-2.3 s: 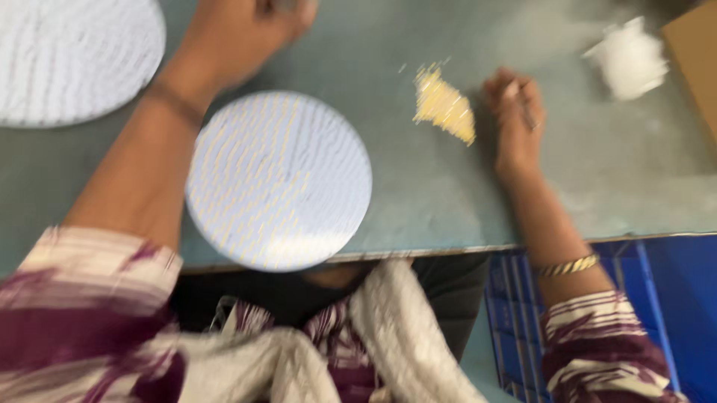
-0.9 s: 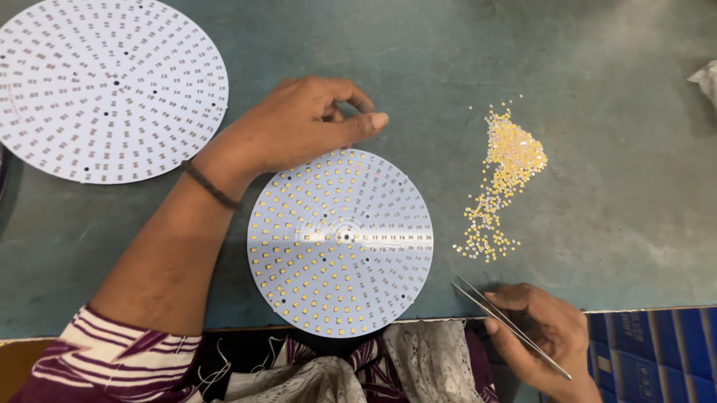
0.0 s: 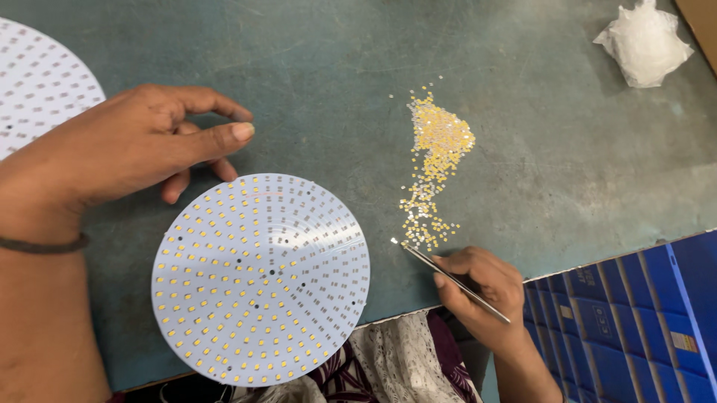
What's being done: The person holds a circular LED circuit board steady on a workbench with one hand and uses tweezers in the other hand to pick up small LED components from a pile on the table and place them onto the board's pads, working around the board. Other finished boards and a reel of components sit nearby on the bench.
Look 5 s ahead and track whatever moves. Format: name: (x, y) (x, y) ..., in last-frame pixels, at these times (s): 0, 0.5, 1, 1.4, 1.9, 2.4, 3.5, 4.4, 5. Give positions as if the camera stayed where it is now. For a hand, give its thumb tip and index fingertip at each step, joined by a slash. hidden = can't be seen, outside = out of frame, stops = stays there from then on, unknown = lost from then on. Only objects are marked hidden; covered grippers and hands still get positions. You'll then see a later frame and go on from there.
metal tweezers: (456, 283) (449, 302) (450, 300) (427, 315) (363, 326) (457, 281) (448, 290) (376, 307) (460, 279)
left hand: (251, 136)/(242, 132) (259, 127)/(253, 125) (260, 127)/(252, 125) (258, 127)/(254, 121) (266, 126)/(255, 119) (257, 127)/(252, 123) (235, 138)/(227, 127) (254, 130)/(247, 119) (240, 139)/(233, 125)
right hand: (435, 273)/(444, 267) (427, 289)/(438, 288) (425, 294)/(441, 289) (399, 300)/(416, 297) (340, 311)/(355, 306) (435, 262)/(444, 262) (427, 278)/(444, 275) (352, 302)/(361, 290) (436, 258)/(442, 252)

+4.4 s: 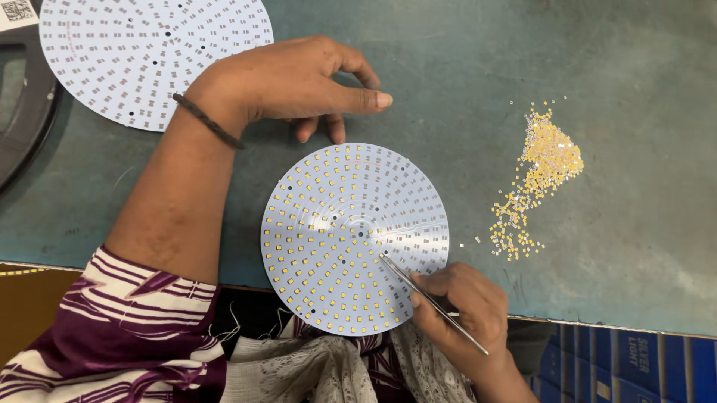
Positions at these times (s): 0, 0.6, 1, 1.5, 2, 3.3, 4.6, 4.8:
metal tweezers: (436, 306) (524, 309) (511, 300) (482, 307) (452, 297) (511, 285) (499, 308) (504, 300)
left hand: (382, 107)/(368, 98) (360, 114)/(350, 101) (352, 120)/(340, 107) (376, 112)/(362, 97) (390, 115)/(376, 100) (371, 121)/(362, 105) (373, 125)/(356, 108) (377, 126)/(358, 106)
right hand: (413, 293)/(425, 286) (504, 279)/(511, 276) (494, 275)/(505, 274) (457, 285)/(468, 280) (429, 295)/(442, 285) (492, 269)/(501, 264) (479, 287)/(493, 284) (483, 282)/(495, 278)

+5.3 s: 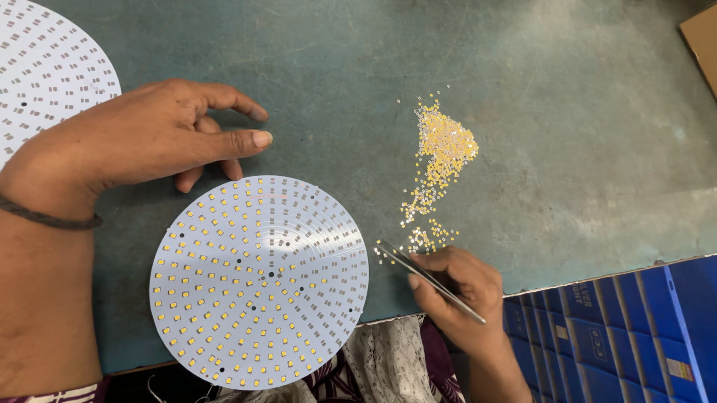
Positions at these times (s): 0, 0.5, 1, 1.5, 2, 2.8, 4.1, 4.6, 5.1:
metal tweezers: (432, 282) (434, 286) (414, 280) (474, 268) (455, 264) (465, 261) (424, 285) (461, 275) (453, 276)
right hand: (412, 275)/(423, 264) (410, 278)/(418, 268) (396, 287)/(398, 274) (450, 257)/(451, 251) (434, 258)/(438, 247) (446, 254)/(448, 242) (405, 291)/(412, 280) (442, 274)/(450, 268) (431, 276)/(436, 268)

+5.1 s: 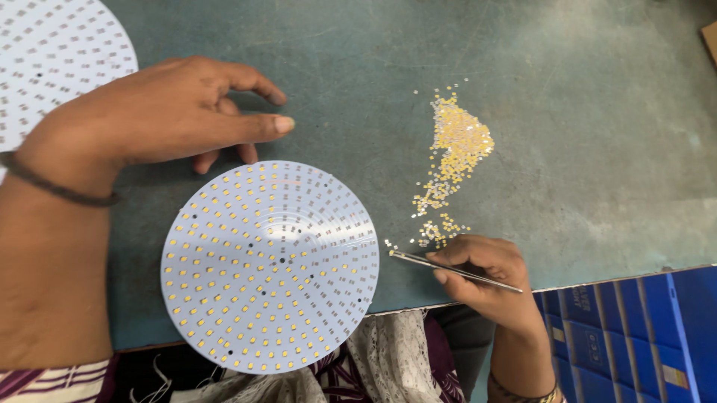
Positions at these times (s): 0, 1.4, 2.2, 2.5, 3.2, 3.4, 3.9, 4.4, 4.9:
metal tweezers: (458, 272) (465, 275) (437, 258) (438, 262) (474, 277) (470, 280) (472, 275) (444, 272) (481, 277)
left hand: (291, 132)/(276, 106) (286, 130)/(273, 106) (297, 131)/(281, 106) (292, 132)/(278, 107) (294, 144)/(271, 120) (295, 144)/(272, 121) (295, 144)/(274, 117) (300, 143)/(284, 113) (294, 144)/(276, 117)
right hand: (437, 271)/(442, 263) (445, 276)/(452, 266) (418, 266)/(418, 255) (424, 268)/(426, 257) (449, 267)/(456, 257) (449, 271)/(457, 265) (447, 270)/(453, 261) (422, 278)/(434, 271) (458, 271)/(467, 265)

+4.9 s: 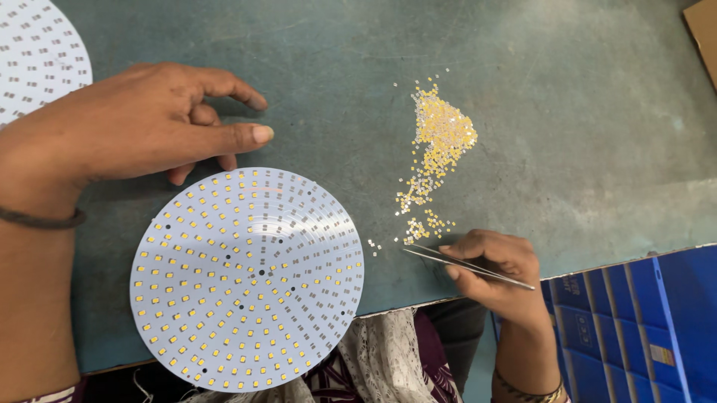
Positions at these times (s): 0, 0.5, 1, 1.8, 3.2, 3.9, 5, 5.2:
metal tweezers: (469, 268) (459, 276) (468, 289) (456, 291) (459, 256) (472, 257) (424, 292) (440, 283)
right hand: (446, 263)/(456, 256) (437, 274)/(446, 264) (443, 285)/(454, 280) (430, 284)/(442, 279) (439, 249)/(446, 236) (448, 241)/(452, 234) (398, 292)/(408, 281) (419, 280)/(425, 270)

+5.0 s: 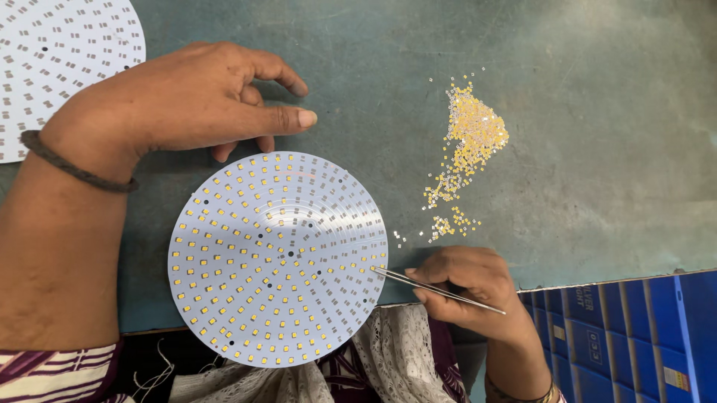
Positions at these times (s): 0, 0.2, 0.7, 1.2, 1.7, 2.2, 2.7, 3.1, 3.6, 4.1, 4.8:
metal tweezers: (440, 291) (457, 283) (483, 267) (479, 273) (464, 291) (445, 304) (454, 304) (453, 306) (443, 302) (449, 302) (442, 320)
left hand: (310, 128)/(293, 97) (310, 129)/(290, 100) (304, 135)/(278, 109) (306, 133)/(281, 107) (306, 129)/(291, 101) (304, 126)/(290, 98) (298, 131)/(278, 105) (300, 129)/(282, 103) (299, 130)/(284, 100) (305, 129)/(289, 98) (309, 129)/(292, 95)
right hand: (415, 289)/(426, 279) (436, 279)/(443, 270) (455, 257)/(461, 244) (455, 264)/(462, 257) (439, 287)/(450, 281) (424, 300)/(432, 286) (440, 281)/(454, 279) (429, 293)/(446, 285) (422, 290)/(439, 285) (425, 289)/(440, 287) (413, 312)/(428, 305)

